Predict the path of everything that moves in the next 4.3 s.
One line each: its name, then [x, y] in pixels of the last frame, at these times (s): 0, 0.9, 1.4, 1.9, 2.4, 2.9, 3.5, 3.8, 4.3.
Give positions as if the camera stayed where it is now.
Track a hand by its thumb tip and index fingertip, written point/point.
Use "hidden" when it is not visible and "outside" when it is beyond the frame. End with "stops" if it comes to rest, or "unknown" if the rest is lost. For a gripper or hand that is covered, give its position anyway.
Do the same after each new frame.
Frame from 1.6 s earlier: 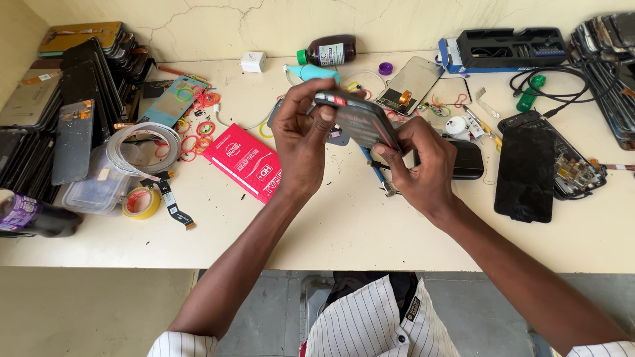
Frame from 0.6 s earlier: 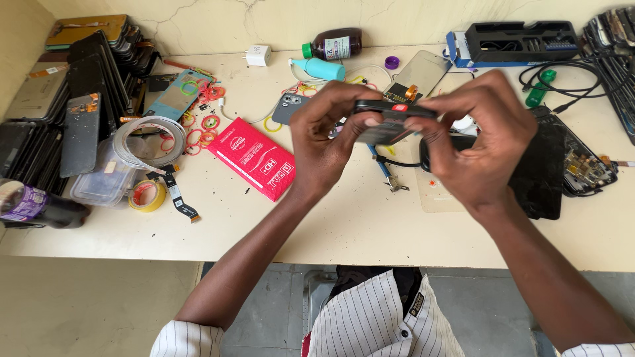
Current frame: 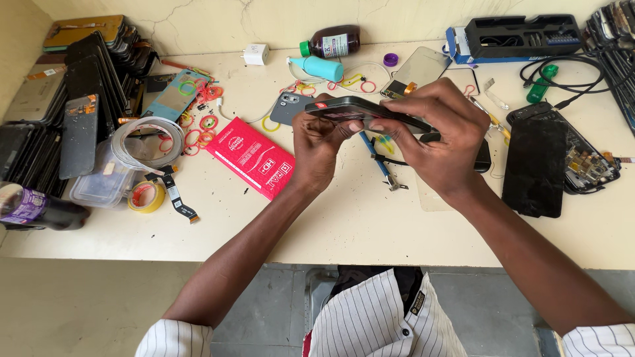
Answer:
black smartphone with red-printed screen film: [369, 115] [369, 118] [363, 118] [362, 114] [364, 118] [366, 122] [362, 117] [358, 113] [404, 129]
left hand: [361, 125]/[352, 117] [344, 120]/[339, 111] [348, 123]/[343, 115] [345, 126]/[332, 114] [347, 121]/[344, 116] [350, 121]/[349, 112] [348, 124]/[339, 113] [342, 124]/[334, 113] [336, 124]/[367, 96]
right hand: [374, 122]/[391, 102] [382, 130]/[409, 112] [389, 126]/[397, 111] [385, 128]/[407, 115] [386, 126]/[397, 117] [382, 132]/[396, 114] [379, 138]/[400, 99] [389, 126]/[410, 106] [411, 118]/[424, 96]

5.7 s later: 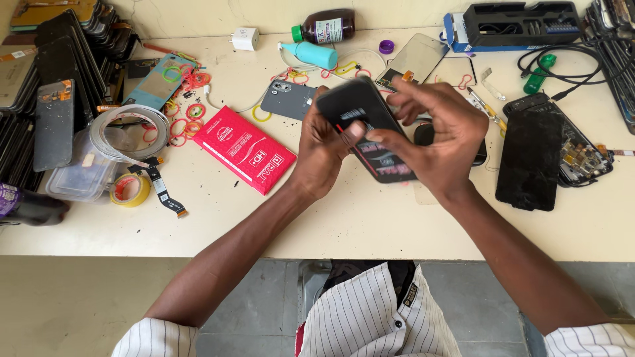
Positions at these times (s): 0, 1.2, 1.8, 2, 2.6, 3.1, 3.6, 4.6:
black smartphone with red-printed screen film: [369, 131] [371, 133] [352, 114] [347, 109] [334, 121] [314, 102] [285, 86] [289, 92]
left hand: [362, 125]/[351, 101] [363, 133]/[351, 97] [331, 110]/[320, 82] [329, 109]/[318, 82] [314, 95]/[333, 97] [303, 84]/[285, 54] [263, 75]/[265, 63] [265, 60]/[285, 75]
right hand: [376, 132]/[398, 85] [365, 131]/[387, 97] [366, 129]/[388, 117] [364, 133]/[390, 116] [403, 126]/[386, 117] [343, 102]/[337, 96] [326, 116]/[332, 109] [335, 96]/[326, 84]

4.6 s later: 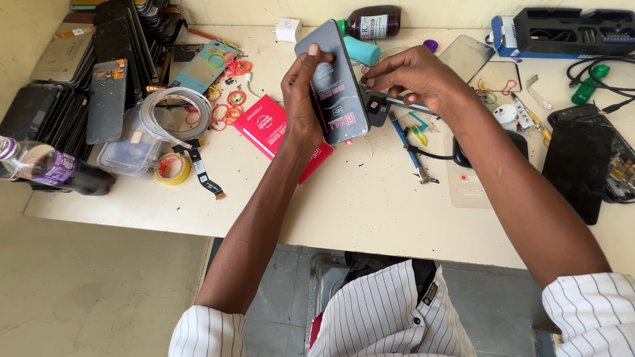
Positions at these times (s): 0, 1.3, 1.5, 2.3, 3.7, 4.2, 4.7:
black smartphone with red-printed screen film: [332, 82] [337, 91] [338, 91] [340, 93] [388, 126] stops
left hand: [313, 49]/[330, 65] [335, 58]/[342, 74] [336, 58]/[342, 75] [340, 61]/[346, 74] [404, 116]/[407, 112] [410, 116]/[407, 114] [410, 113]/[409, 114]
right hand: [374, 90]/[366, 77] [406, 54]/[415, 75] [414, 81]/[413, 81] [376, 102]/[371, 76] [420, 114]/[431, 91] [420, 113]/[426, 92] [460, 78]/[465, 96]

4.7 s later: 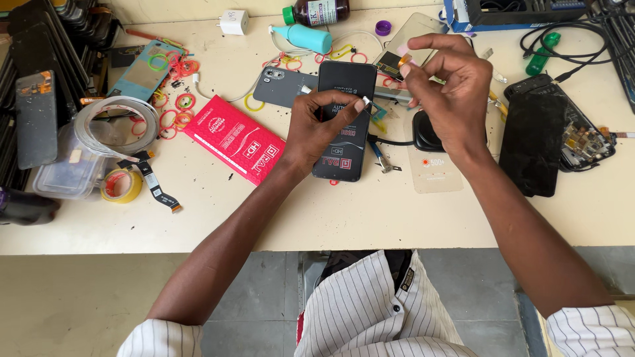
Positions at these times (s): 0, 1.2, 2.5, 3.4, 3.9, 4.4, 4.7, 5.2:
black smartphone with red-printed screen film: [343, 121] [338, 110] [311, 95] [311, 93] [356, 119] [349, 92] [344, 97] [348, 109]
tiny white and black phone part: [366, 100] [376, 81] [359, 127] hidden hidden hidden hidden hidden
left hand: [362, 107]/[362, 107] [349, 96]/[336, 60] [322, 84]/[269, 40] [312, 81]/[266, 50] [288, 60]/[384, 78] [344, 94]/[321, 53] [350, 102]/[329, 72] [358, 110]/[332, 76]
right hand: [406, 67]/[414, 85] [381, 82]/[380, 78] [358, 135]/[359, 120] [337, 132]/[353, 104] [410, 85]/[411, 104] [363, 112]/[365, 93] [376, 101]/[370, 90] [384, 106]/[383, 104]

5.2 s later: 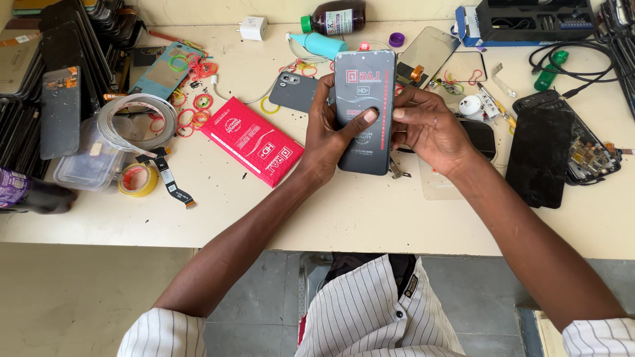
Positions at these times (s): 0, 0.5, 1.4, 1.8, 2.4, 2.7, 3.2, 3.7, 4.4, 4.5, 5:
left hand: [376, 114]/[351, 80] [378, 116]/[350, 76] [378, 117]/[350, 74] [378, 116]/[351, 76] [349, 94]/[345, 69] [328, 90]/[341, 70] [340, 93]/[346, 67] [370, 108]/[356, 76] [366, 106]/[356, 91] stops
right hand: [399, 112]/[398, 110] [404, 111]/[400, 110] [402, 114]/[400, 111] [404, 114]/[400, 111] [389, 116]/[396, 104] [392, 114]/[394, 102] [392, 113]/[393, 103] [385, 117]/[399, 110] [389, 103]/[388, 105] [388, 92]/[399, 116] [388, 98]/[391, 110]

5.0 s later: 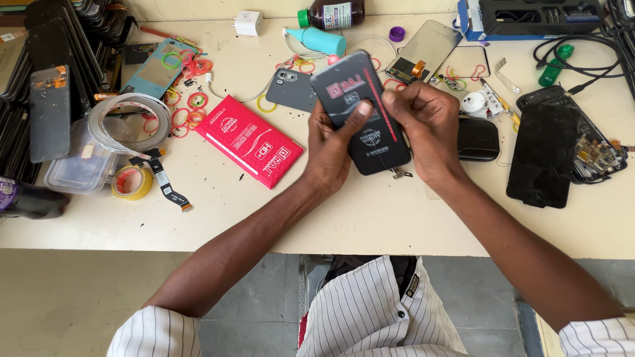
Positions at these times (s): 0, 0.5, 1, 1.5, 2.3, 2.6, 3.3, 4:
black smartphone with red-printed screen film: [361, 112] [353, 107] [346, 103] [353, 107] [352, 105] [365, 111] [340, 97] [333, 98]
left hand: [366, 106]/[356, 90] [357, 100]/[348, 85] [350, 96]/[339, 80] [359, 101]/[349, 83] [354, 98]/[346, 82] [372, 108]/[361, 86] [338, 85]/[328, 75] [330, 83]/[321, 74]
right hand: [388, 96]/[391, 108] [386, 110]/[383, 99] [385, 123]/[374, 94] [387, 105]/[384, 98] [387, 113]/[377, 91] [397, 101]/[400, 116] [386, 119]/[374, 95] [390, 128]/[370, 98]

